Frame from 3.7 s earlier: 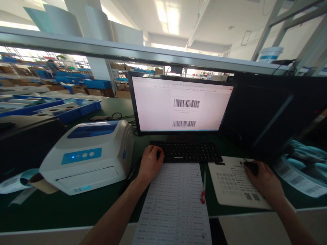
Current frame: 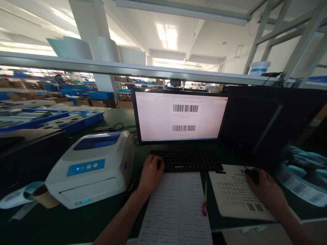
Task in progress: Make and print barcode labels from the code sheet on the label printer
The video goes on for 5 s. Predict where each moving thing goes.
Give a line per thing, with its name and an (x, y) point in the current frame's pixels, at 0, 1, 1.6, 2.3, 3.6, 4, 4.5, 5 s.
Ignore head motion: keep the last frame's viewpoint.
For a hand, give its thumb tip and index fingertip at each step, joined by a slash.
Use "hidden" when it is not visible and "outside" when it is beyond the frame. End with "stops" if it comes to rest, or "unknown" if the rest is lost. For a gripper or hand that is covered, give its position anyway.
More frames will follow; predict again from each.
right hand: (249, 176)/(254, 170) (248, 178)/(249, 169) (248, 178)/(248, 170) (248, 178)/(248, 168) (247, 179)/(247, 170) (247, 179)/(247, 170) stops

